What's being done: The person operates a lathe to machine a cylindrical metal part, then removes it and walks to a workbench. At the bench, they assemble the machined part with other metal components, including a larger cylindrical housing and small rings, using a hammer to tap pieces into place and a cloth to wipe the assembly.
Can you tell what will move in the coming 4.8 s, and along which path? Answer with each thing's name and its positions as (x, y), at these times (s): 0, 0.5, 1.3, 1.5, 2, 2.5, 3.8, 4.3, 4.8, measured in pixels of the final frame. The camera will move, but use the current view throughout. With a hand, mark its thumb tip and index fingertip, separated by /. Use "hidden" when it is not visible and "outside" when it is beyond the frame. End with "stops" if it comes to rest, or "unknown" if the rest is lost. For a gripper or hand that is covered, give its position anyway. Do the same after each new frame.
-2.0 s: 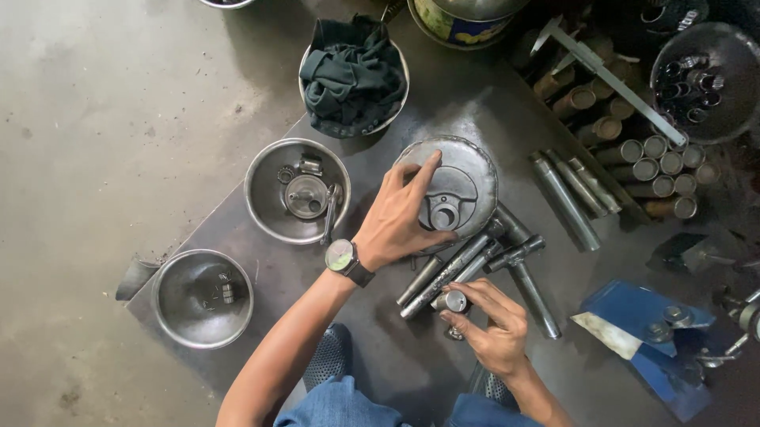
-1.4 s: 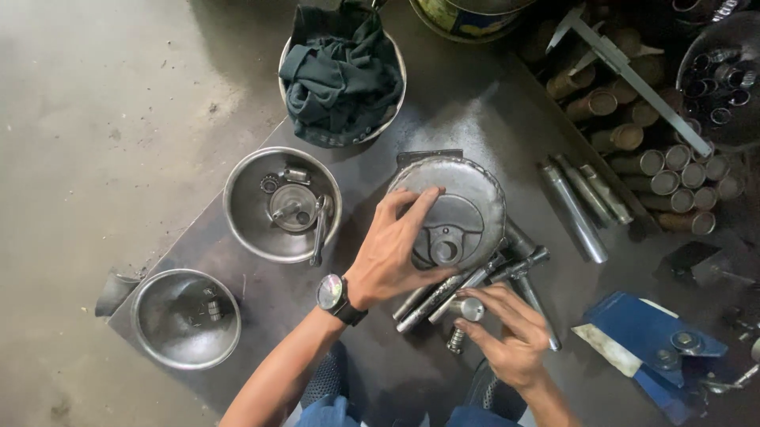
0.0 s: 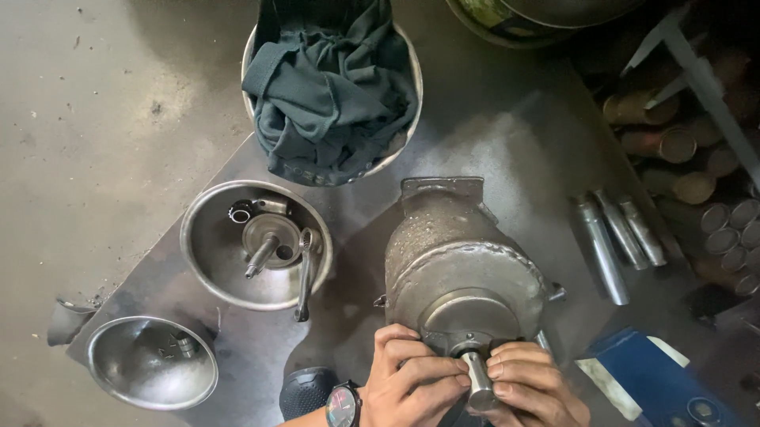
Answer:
short steel crank pin: (477, 380) (476, 372) (474, 372) (476, 373) (476, 380) (459, 366) (491, 361) (508, 296) hidden
left hand: (465, 383)/(463, 379) (467, 379)/(462, 370) (468, 381)/(463, 371) (468, 377)/(464, 367) (452, 384)/(466, 349) (439, 352)/(445, 334) (475, 357)/(476, 334) (497, 306)/(494, 270) (480, 313)/(480, 286)
right hand: (476, 405)/(502, 389) (472, 396)/(499, 380) (494, 396)/(498, 384) (495, 394)/(499, 381) (472, 391)/(504, 379) (449, 320)/(450, 314) (615, 342)/(604, 324) unknown

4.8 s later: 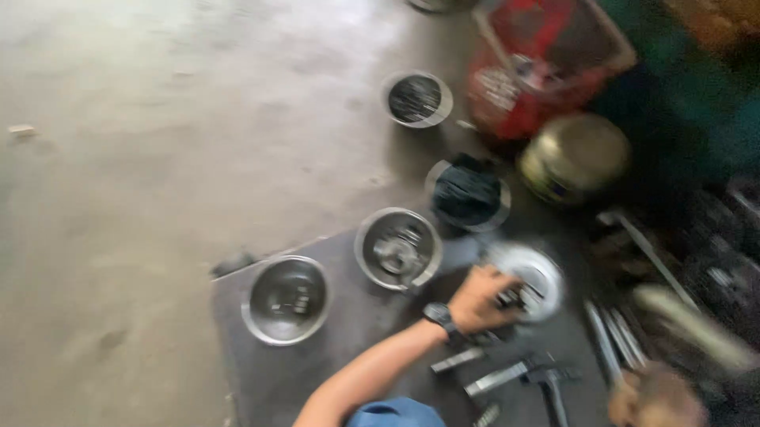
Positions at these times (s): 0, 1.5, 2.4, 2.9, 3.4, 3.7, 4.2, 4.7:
steel hammer with tubular handle: hidden outside (559, 334) (576, 373) (535, 351) (507, 380) stops
dark green cloth: (467, 192) (467, 192) (467, 192) (467, 192) (467, 192) (467, 192) (469, 195) outside
left hand: (518, 315)/(522, 285) (526, 323)/(534, 302) (529, 326)/(536, 308) (526, 328)/(531, 309) (518, 325)/(533, 304) (540, 319)/(537, 301) (457, 198)/(462, 188) (759, 44)/outside

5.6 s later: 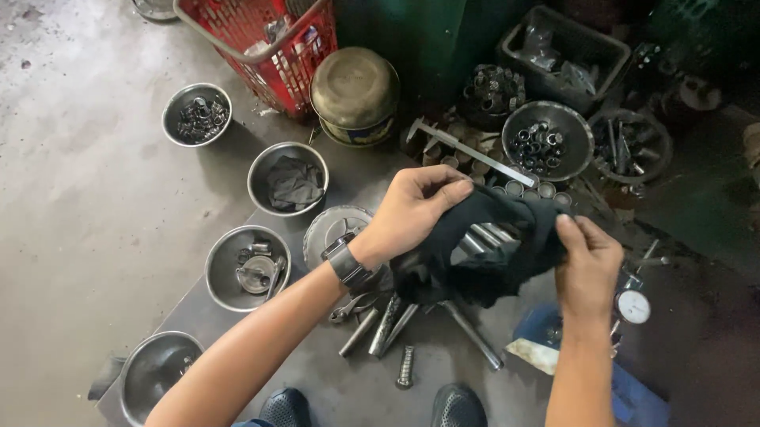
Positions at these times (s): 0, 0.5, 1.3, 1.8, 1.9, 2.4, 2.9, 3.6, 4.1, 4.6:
dark green cloth: (481, 251) (476, 242) (456, 241) (462, 249) (462, 242) (439, 248) (470, 216) (458, 271) (423, 219) (368, 196)
left hand: (467, 186)/(473, 189) (467, 201)/(472, 189) (442, 262)/(453, 235) (413, 194)/(418, 181) (416, 177)/(421, 166) (433, 190)/(422, 168) (446, 201)/(445, 189) (466, 216)/(480, 194) (343, 197)/(339, 172) (330, 228)/(321, 190)
right hand: (560, 225)/(556, 218) (440, 273)/(456, 256) (461, 285)/(473, 240) (535, 256)/(524, 254) (538, 257)/(521, 257) (495, 241)/(509, 215) (515, 221)/(506, 183) (538, 282)/(527, 258) (418, 221)/(420, 213) (348, 205)/(369, 203)

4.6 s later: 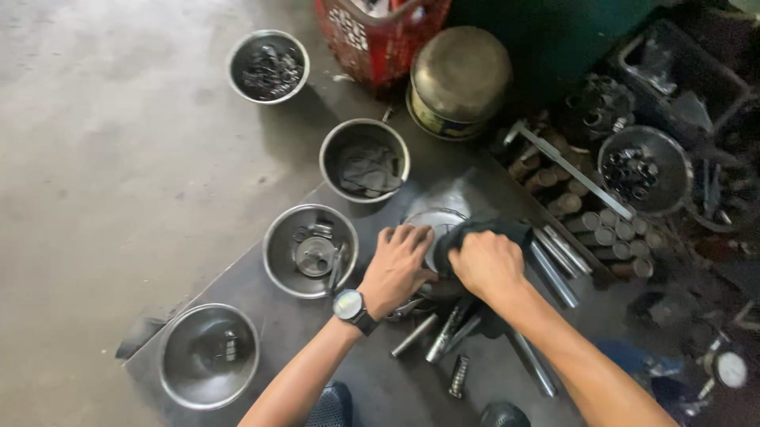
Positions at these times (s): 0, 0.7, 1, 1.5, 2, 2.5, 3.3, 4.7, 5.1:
dark green cloth: (484, 249) (483, 255) (484, 254) (515, 282) (537, 297) (564, 316) (529, 319) (542, 306) (489, 342)
steel connecting rod: (336, 269) (336, 269) (336, 269) (336, 269) (350, 253) (343, 258) (423, 250) (474, 299) (459, 277)
left hand: (432, 278)/(431, 232) (434, 271)/(432, 225) (430, 276)/(426, 229) (452, 287)/(458, 264) (346, 265)/(337, 252) (364, 263)/(363, 250) (430, 264)/(454, 243) (496, 330)/(486, 317) (481, 309)/(482, 296)
right hand: (451, 250)/(474, 251) (479, 253)/(477, 244) (496, 247)/(485, 240) (542, 300)/(535, 296) unknown

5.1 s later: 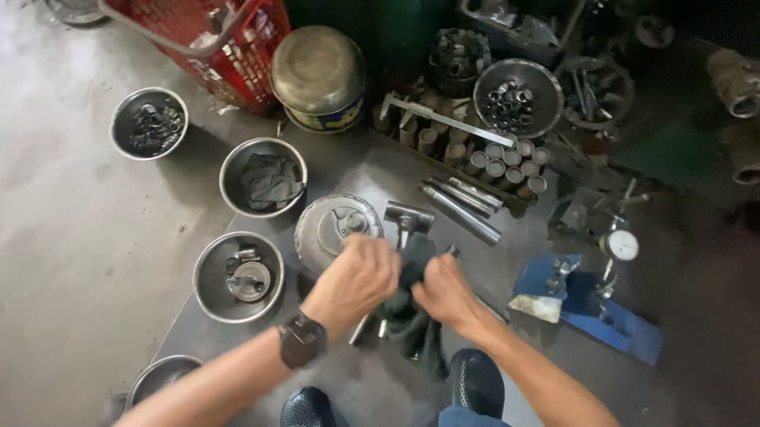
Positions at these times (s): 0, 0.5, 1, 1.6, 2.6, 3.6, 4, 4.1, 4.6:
dark green cloth: (413, 302) (416, 262) (421, 220) (406, 251) (277, 46) (257, 166) stops
steel connecting rod: (369, 254) (348, 232) (382, 272) (349, 233) (199, 267) (222, 258) (277, 247) (304, 248) (376, 199)
left hand: (379, 275)/(376, 264) (355, 250)/(345, 259) (377, 271)/(382, 286) (347, 253)/(348, 244) (218, 284)/(228, 273) (237, 283)/(248, 271) (255, 277)/(303, 252) (282, 268)/(329, 250) (313, 249)/(311, 240)
right hand: (416, 289)/(405, 277) (452, 231)/(440, 217) (444, 207)/(442, 205) (441, 224)/(448, 216) (325, 12)/outside (295, 172)/(267, 152) (325, 233)/(314, 223) (337, 243)/(321, 237) (398, 214)/(383, 164)

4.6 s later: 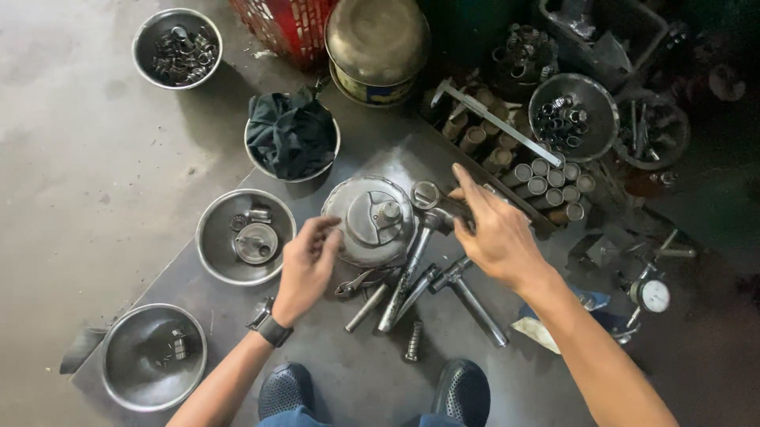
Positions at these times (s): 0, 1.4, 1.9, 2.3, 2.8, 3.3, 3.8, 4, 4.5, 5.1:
short steel crank pin: (388, 212) (388, 212) (388, 212) (388, 212) (388, 212) (412, 189) (407, 221) (404, 201) (408, 224) (419, 202)
round crankshaft half with shaft: (375, 218) (375, 218) (375, 218) (375, 218) (375, 218) (389, 212) (385, 274) (386, 254) (395, 286) (413, 259)
steel connecting rod: (449, 208) (413, 217) (418, 217) (418, 212) (416, 214) (439, 201) (435, 192) (439, 163) (410, 183) (414, 177)
left hand: (344, 240)/(342, 227) (398, 231)/(394, 195) (398, 231)/(394, 194) (401, 227)/(395, 188) (401, 225)/(394, 193) (381, 232)/(385, 184) (367, 278)/(372, 265) (364, 264)/(366, 248) (431, 279)/(390, 237) (437, 262)/(396, 219)
right hand: (454, 224)/(457, 164) (411, 222)/(412, 206) (413, 224)/(415, 208) (413, 217)/(413, 201) (413, 220)/(411, 204) (426, 218)/(435, 195) (465, 84)/(444, 133) (582, 158)/(560, 144) (568, 271)/(446, 226) (575, 219)/(454, 210)

